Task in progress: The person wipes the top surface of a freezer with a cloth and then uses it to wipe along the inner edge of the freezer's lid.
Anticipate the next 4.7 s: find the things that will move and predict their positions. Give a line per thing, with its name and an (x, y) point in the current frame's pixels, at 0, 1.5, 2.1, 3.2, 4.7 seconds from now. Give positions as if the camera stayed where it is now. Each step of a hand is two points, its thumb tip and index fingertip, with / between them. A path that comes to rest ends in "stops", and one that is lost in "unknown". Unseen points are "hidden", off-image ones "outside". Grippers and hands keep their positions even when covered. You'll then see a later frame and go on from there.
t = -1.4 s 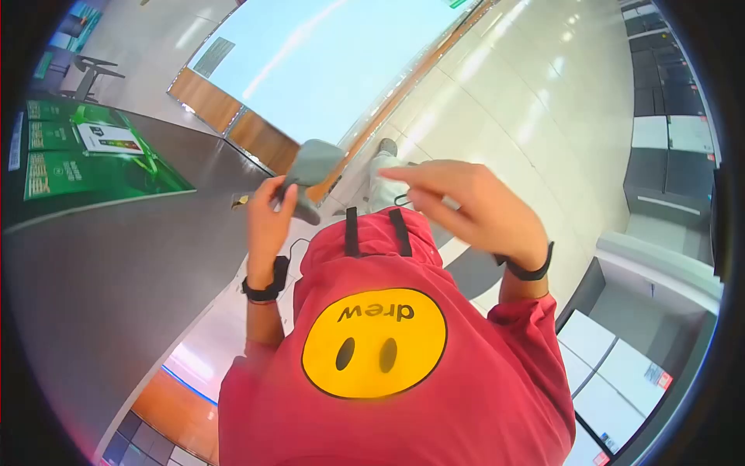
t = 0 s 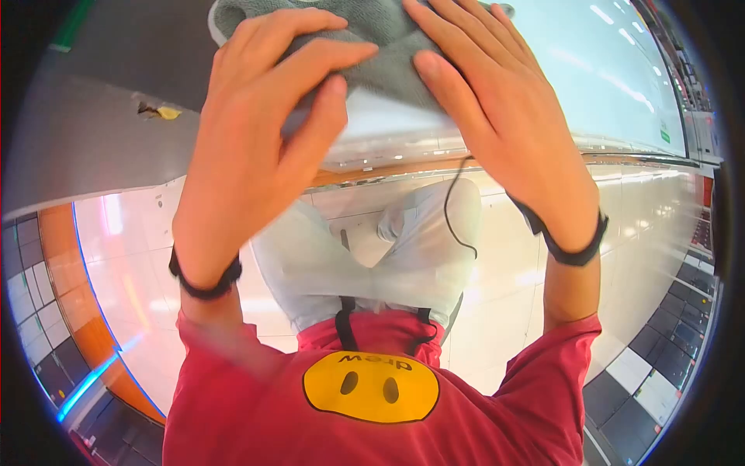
grey cleaning cloth: (378, 44) (333, 134) (330, 180) (299, 157) (316, 160)
left hand: (329, 85)/(366, 54) (255, 195)/(283, 149) (269, 231)/(279, 205) (301, 187)/(295, 159) (305, 162)/(299, 147)
right hand: (430, 66)/(433, 9) (411, 141)/(390, 114) (406, 191)/(389, 167) (318, 206)/(302, 174) (322, 155)/(333, 167)

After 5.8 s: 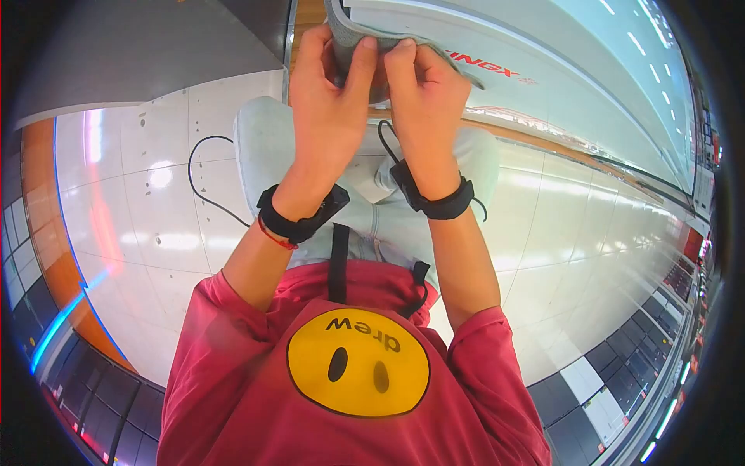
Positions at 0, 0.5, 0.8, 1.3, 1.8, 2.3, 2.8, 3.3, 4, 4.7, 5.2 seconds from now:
grey cleaning cloth: (380, 51) (379, 52) (391, 57) (408, 83) (405, 79) (405, 82) (413, 78) (415, 75) (411, 68) (417, 69) (420, 67)
left hand: (371, 42)/(356, 33) (370, 46)/(353, 36) (385, 48)/(368, 50) (408, 52)/(384, 72) (402, 47)/(393, 51) (401, 52)/(390, 50) (408, 42)/(403, 55) (409, 39)/(404, 58) (399, 50)/(394, 62) (409, 54)/(403, 63) (413, 48)/(407, 55)
right hand: (394, 43)/(391, 66) (390, 44)/(392, 72) (407, 37)/(409, 65) (420, 50)/(421, 72) (420, 52)/(422, 72) (421, 54)/(414, 71) (433, 54)/(420, 77) (438, 49)/(425, 73) (425, 48)/(418, 73) (430, 47)/(427, 69) (434, 41)/(431, 65)

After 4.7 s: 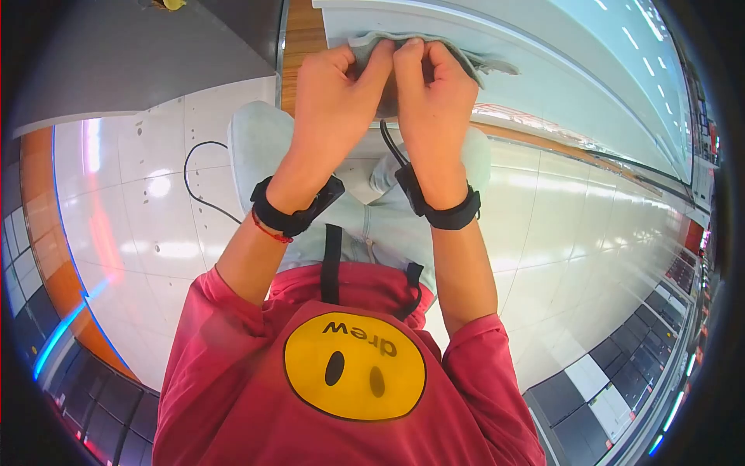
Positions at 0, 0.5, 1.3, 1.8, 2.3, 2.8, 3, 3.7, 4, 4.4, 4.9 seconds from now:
grey cleaning cloth: (396, 65) (397, 63) (402, 64) (403, 66) (400, 68) (402, 68) (389, 61) (401, 66) (394, 64) (409, 68) (416, 71)
left hand: (387, 51)/(383, 61) (389, 45)/(386, 53) (393, 48)/(386, 55) (392, 54)/(384, 61) (395, 50)/(387, 67) (395, 53)/(383, 68) (388, 41)/(385, 56) (399, 49)/(384, 69) (392, 45)/(372, 81) (399, 58)/(389, 64) (409, 69)/(399, 77)
right hand: (405, 43)/(405, 65) (408, 35)/(408, 60) (415, 36)/(410, 62) (416, 40)/(411, 65) (412, 43)/(412, 68) (413, 41)/(414, 67) (403, 33)/(407, 62) (414, 39)/(418, 67) (408, 36)/(411, 64) (421, 42)/(421, 68) (427, 47)/(426, 72)

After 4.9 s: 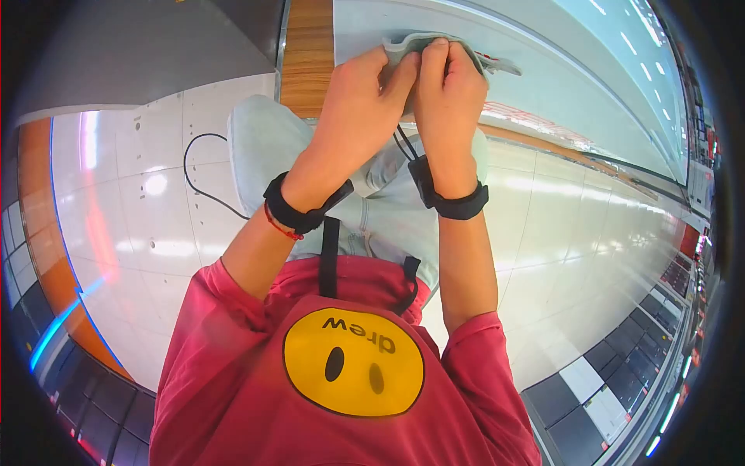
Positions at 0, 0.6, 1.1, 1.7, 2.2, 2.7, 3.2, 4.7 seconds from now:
grey cleaning cloth: (419, 63) (423, 62) (423, 61) (388, 46) (402, 50) (417, 52) (405, 50) (382, 51)
left hand: (413, 61)/(402, 69) (425, 55)/(407, 55) (420, 55)/(394, 78) (379, 28)/(376, 46) (396, 37)/(391, 43) (411, 40)/(397, 57) (394, 38)/(382, 55) (376, 30)/(371, 53)
right hand: (430, 40)/(428, 64) (443, 39)/(435, 64) (445, 39)/(436, 60) (404, 23)/(410, 51) (420, 24)/(420, 53) (434, 26)/(438, 53) (434, 25)/(412, 49) (410, 16)/(392, 48)

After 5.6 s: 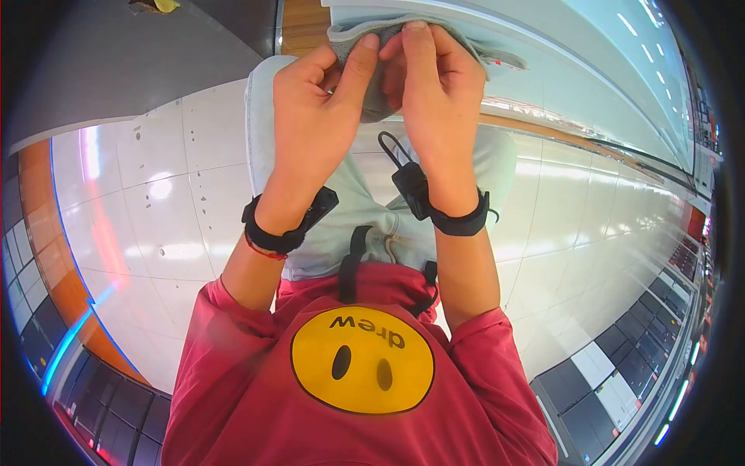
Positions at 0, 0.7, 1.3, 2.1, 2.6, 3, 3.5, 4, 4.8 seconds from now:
grey cleaning cloth: (380, 64) (380, 69) (380, 63) (384, 71) (369, 66) (388, 68) (399, 69) (395, 72) (381, 71)
left hand: (373, 46)/(373, 63) (374, 48)/(370, 72) (375, 44)/(374, 62) (375, 60)/(372, 78) (363, 54)/(362, 69) (383, 59)/(379, 78) (393, 59)/(393, 59) (386, 65)/(383, 79) (369, 60)/(367, 76)
right hand: (412, 22)/(388, 59) (411, 27)/(385, 60) (414, 22)/(389, 55) (415, 29)/(390, 60) (409, 24)/(382, 56) (426, 25)/(398, 57) (438, 27)/(410, 57) (427, 33)/(401, 62) (416, 30)/(390, 60)

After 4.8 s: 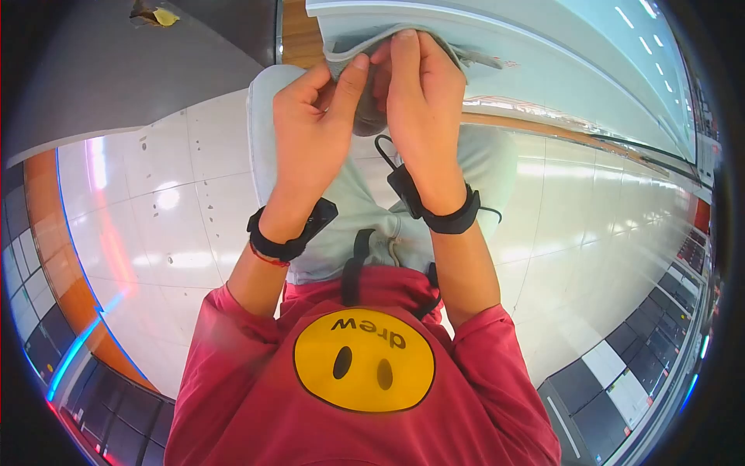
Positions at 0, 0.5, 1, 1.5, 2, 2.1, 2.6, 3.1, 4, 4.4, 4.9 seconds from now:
grey cleaning cloth: (372, 75) (371, 74) (369, 73) (380, 72) (375, 68) (384, 69) (382, 71) (368, 69) (391, 71) (367, 71) (379, 72)
left hand: (360, 65)/(361, 80) (364, 66)/(363, 86) (360, 64)/(357, 92) (372, 61)/(378, 57) (363, 64)/(362, 73) (379, 54)/(379, 70) (372, 67)/(373, 67) (359, 57)/(344, 98) (381, 54)/(372, 84) (352, 63)/(356, 62) (367, 61)/(358, 90)
right hand: (402, 33)/(381, 64) (403, 36)/(381, 66) (400, 32)/(377, 64) (415, 32)/(393, 59) (407, 30)/(390, 57) (415, 32)/(397, 58) (416, 30)/(396, 60) (396, 30)/(380, 59) (420, 30)/(404, 60) (398, 28)/(380, 61) (411, 28)/(388, 60)

